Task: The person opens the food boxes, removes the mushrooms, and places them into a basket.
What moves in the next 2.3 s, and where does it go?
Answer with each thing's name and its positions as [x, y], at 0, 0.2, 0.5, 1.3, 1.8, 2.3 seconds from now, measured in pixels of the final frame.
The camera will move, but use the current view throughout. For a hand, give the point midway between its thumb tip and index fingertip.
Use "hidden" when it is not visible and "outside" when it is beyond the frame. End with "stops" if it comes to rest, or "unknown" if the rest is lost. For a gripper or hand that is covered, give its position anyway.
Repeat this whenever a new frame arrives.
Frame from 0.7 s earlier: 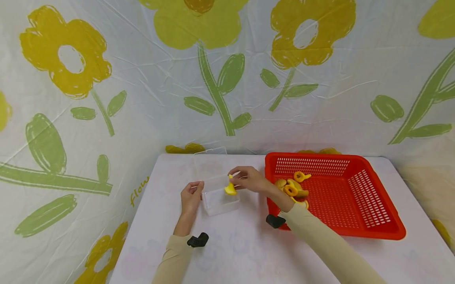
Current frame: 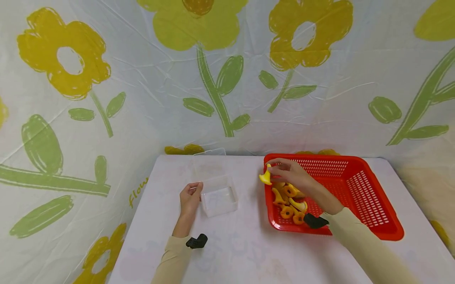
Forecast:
yellow chanterelle mushroom: [266, 176] [278, 176] [294, 180] [316, 204] [314, 202] hidden
right hand: [275, 168] [288, 167] [303, 171] [323, 195] [320, 195] unknown

